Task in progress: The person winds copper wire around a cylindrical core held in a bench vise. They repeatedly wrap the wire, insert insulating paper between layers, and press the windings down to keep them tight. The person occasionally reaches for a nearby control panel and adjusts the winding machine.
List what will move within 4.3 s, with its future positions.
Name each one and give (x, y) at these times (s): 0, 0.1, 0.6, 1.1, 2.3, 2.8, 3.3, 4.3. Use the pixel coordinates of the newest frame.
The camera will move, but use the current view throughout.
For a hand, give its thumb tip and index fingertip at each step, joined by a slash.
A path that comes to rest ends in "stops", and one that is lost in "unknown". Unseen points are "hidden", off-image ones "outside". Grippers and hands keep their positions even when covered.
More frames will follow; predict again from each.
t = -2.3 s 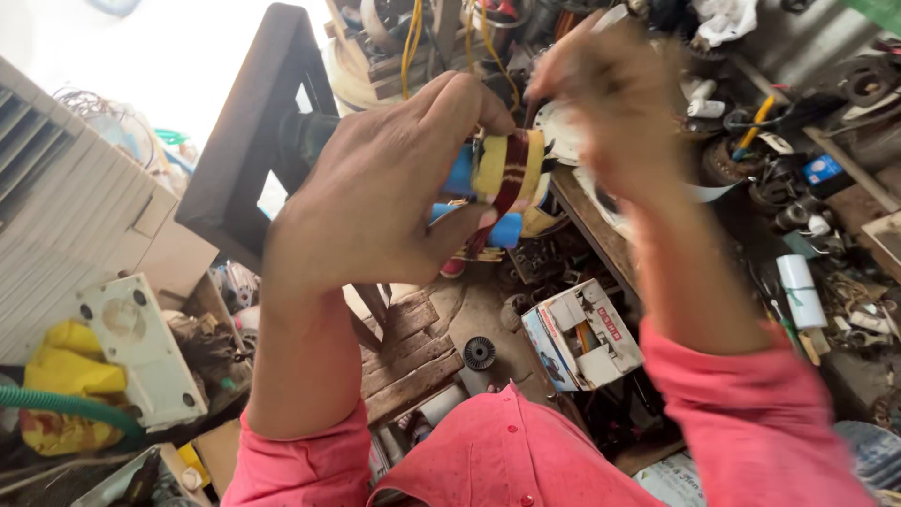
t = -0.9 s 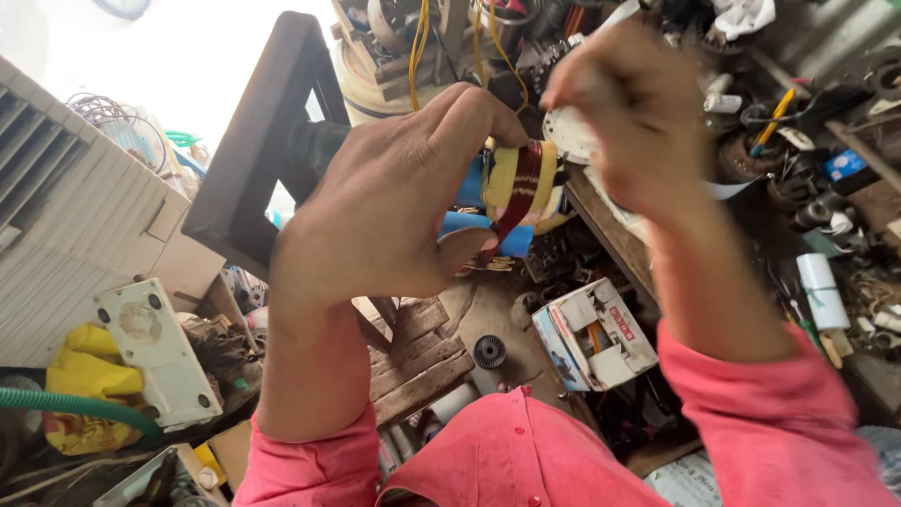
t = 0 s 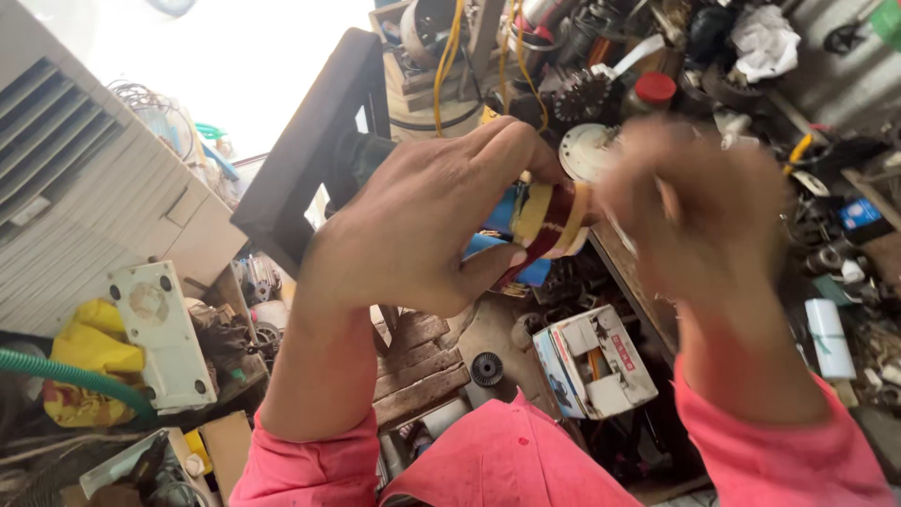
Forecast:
wooden winding stand with blue pipes and copper coil: (539, 217) (540, 221) (535, 231) (524, 225) (517, 200) (517, 197) (521, 217) (530, 220)
thin copper wire strand: (591, 201) (559, 157) hidden hidden (572, 306) (565, 247) (557, 189) (593, 141)
left hand: (495, 252)/(535, 174) (498, 259)/(531, 178) (498, 268)/(538, 183) (493, 265)/(529, 179) (477, 238)/(513, 152) (479, 240)/(508, 155) (477, 258)/(515, 172) (494, 270)/(524, 179)
right hand: (601, 226)/(602, 238) (544, 194)/(543, 184) (508, 197)/(507, 201) (485, 243)/(497, 211) (584, 298)/(586, 303) (607, 238)/(614, 226) (568, 246)/(587, 203) (618, 177)/(611, 192)

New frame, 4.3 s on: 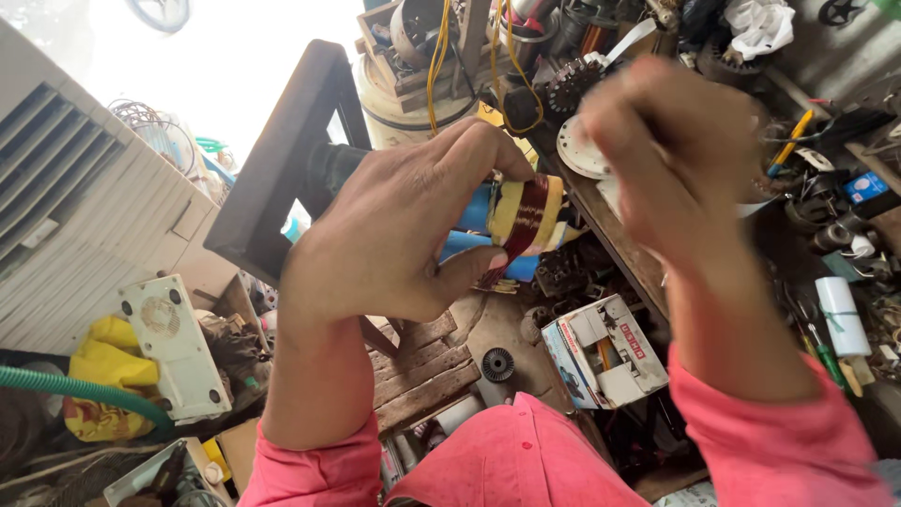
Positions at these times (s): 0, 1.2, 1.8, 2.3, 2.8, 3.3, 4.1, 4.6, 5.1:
wooden winding stand with blue pipes and copper coil: (517, 213) (507, 188) (518, 187) (527, 177) (517, 164) (387, 262) (320, 290) (384, 265) (369, 257)
thin copper wire strand: (581, 130) (466, 285) (535, 395) (537, 376) (459, 324) (448, 271) (443, 286) (499, 232) (438, 230)
left hand: (486, 264)/(508, 172) (472, 233)/(496, 142) (479, 229)/(492, 142) (492, 219)/(503, 135) (487, 201)/(495, 112) (392, 319)/(446, 207) (333, 357)/(389, 235) (381, 324)/(437, 220) (393, 362)/(464, 221)
right hand: (609, 164)/(602, 179) (466, 293)/(466, 299) (521, 359)/(533, 355) (541, 389)/(556, 378) (477, 337)/(485, 342) (463, 292)/(461, 267) (449, 290)/(453, 275) (509, 228)/(513, 223) (448, 232)/(446, 231)

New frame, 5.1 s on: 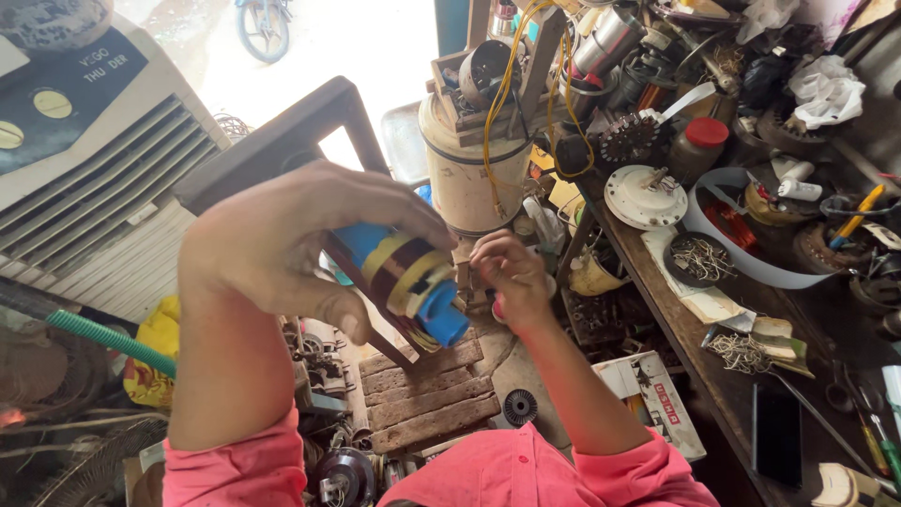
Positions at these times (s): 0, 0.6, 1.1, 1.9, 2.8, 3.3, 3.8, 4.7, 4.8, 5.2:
wooden winding stand with blue pipes and copper coil: (397, 270) (369, 287) (369, 287) (369, 287) (369, 287) (369, 287) (369, 287) (369, 287) (369, 287) (307, 326)
thin copper wire strand: (472, 259) (481, 281) (511, 264) (587, 222) (568, 240) (560, 230) (560, 232) (461, 292) (464, 294) (467, 319)
left hand: (398, 359)/(481, 247) (663, 331)/(611, 246) (521, 273)/(536, 255) (560, 249)/(565, 241) (555, 237)/(571, 229) (543, 208)/(550, 203) (544, 202)/(556, 187) (551, 281)/(525, 245) (501, 291)/(515, 207) (283, 379)/(369, 285)
right hand: (481, 262)/(479, 260) (482, 290)/(478, 287) (523, 261)/(530, 243) (586, 226)/(586, 211) (577, 254)/(585, 233) (563, 245)/(598, 231) (558, 245)/(576, 233) (465, 295)/(467, 289) (465, 300)/(469, 294) (480, 326)/(474, 324)

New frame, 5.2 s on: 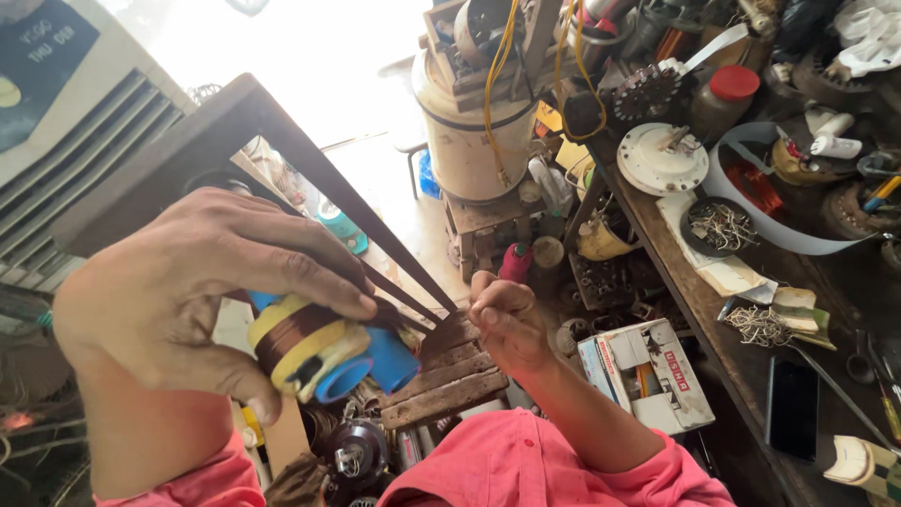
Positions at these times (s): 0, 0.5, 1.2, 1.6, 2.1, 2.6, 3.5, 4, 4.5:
wooden winding stand with blue pipes and copper coil: (296, 335) (458, 318) (581, 107) (579, 153) (588, 173) (592, 189) (611, 183) (626, 191) (628, 187)
thin copper wire strand: (472, 310) (525, 282) (585, 185) (493, 330) (519, 326) (531, 369) (512, 307) (535, 310) (536, 325)
left hand: (258, 427)/(355, 302) (398, 337)/(461, 257) (551, 144)/(555, 59) (536, 205)/(545, 99) (546, 223)/(555, 123) (545, 237)/(568, 139) (562, 237)/(582, 140) (578, 234)/(602, 149) (586, 229)/(623, 133)
right hand: (486, 316)/(480, 315) (536, 266)/(537, 276) (606, 229)/(615, 235) (494, 372)/(503, 377) (523, 363)/(532, 366) (539, 408)/(542, 400) (502, 349)/(504, 333) (528, 353)/(547, 361) (534, 367)/(539, 352)

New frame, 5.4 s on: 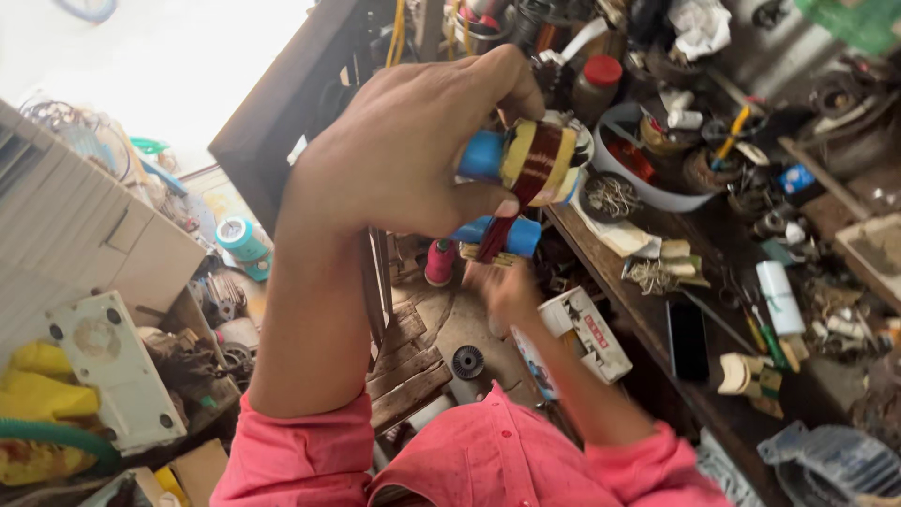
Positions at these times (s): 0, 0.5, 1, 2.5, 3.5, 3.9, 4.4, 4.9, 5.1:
wooden winding stand with blue pipes and copper coil: (529, 161) (519, 164) (516, 159) (533, 178) (514, 162) (524, 177) (539, 184) (533, 182) (536, 173)
thin copper wire strand: (472, 270) (489, 270) (498, 269) (497, 279) (462, 271) hidden hidden hidden (518, 384)
left hand: (499, 194)/(524, 105) (487, 198)/(505, 108) (491, 195)/(508, 101) (506, 214)/(527, 120) (488, 197)/(504, 105) (494, 218)/(517, 123) (507, 215)/(528, 134) (501, 211)/(528, 130) (506, 209)/(531, 122)
right hand: (466, 252)/(467, 248) (487, 237)/(480, 213) (470, 218)/(488, 179) (487, 243)/(485, 223) (449, 255)/(459, 277) (484, 207)/(492, 172) (501, 199)/(509, 170) (480, 232)/(491, 189) (511, 343)/(528, 348)

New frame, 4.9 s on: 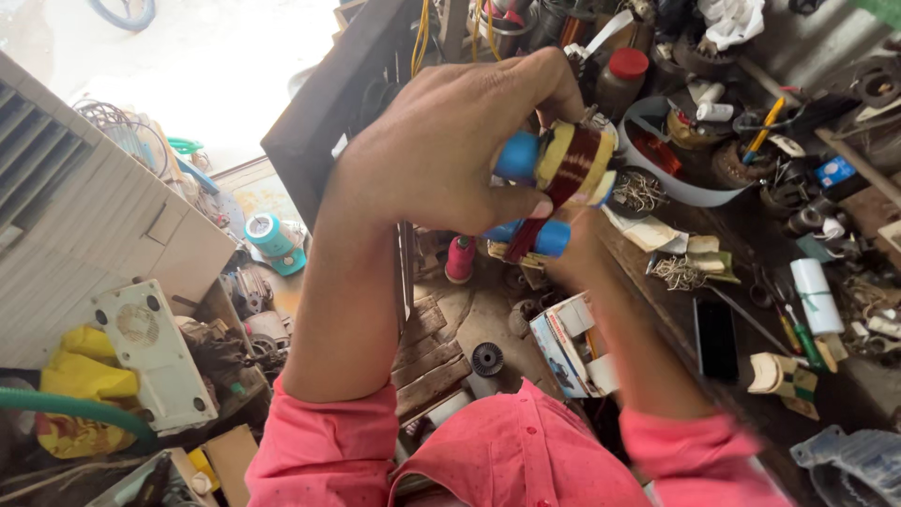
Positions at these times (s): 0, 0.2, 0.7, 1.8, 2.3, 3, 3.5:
wooden winding stand with blue pipes and copper coil: (565, 163) (568, 155) (571, 156) (568, 153) (554, 147) (557, 159) (451, 270)
thin copper wire strand: hidden (544, 373) (522, 351) hidden hidden (563, 118) hidden
left hand: (531, 194)/(561, 110) (536, 192)/(564, 102) (535, 191)/(563, 100) (533, 193)/(560, 92) (518, 188)/(536, 96) (521, 206)/(552, 106) (465, 335)/(503, 221)
right hand: (506, 223)/(517, 179) (537, 332)/(555, 338) (531, 363)/(534, 368) (650, 244)/(649, 259) (593, 294)/(601, 291) (602, 109)/(568, 126) (566, 230)/(548, 193)

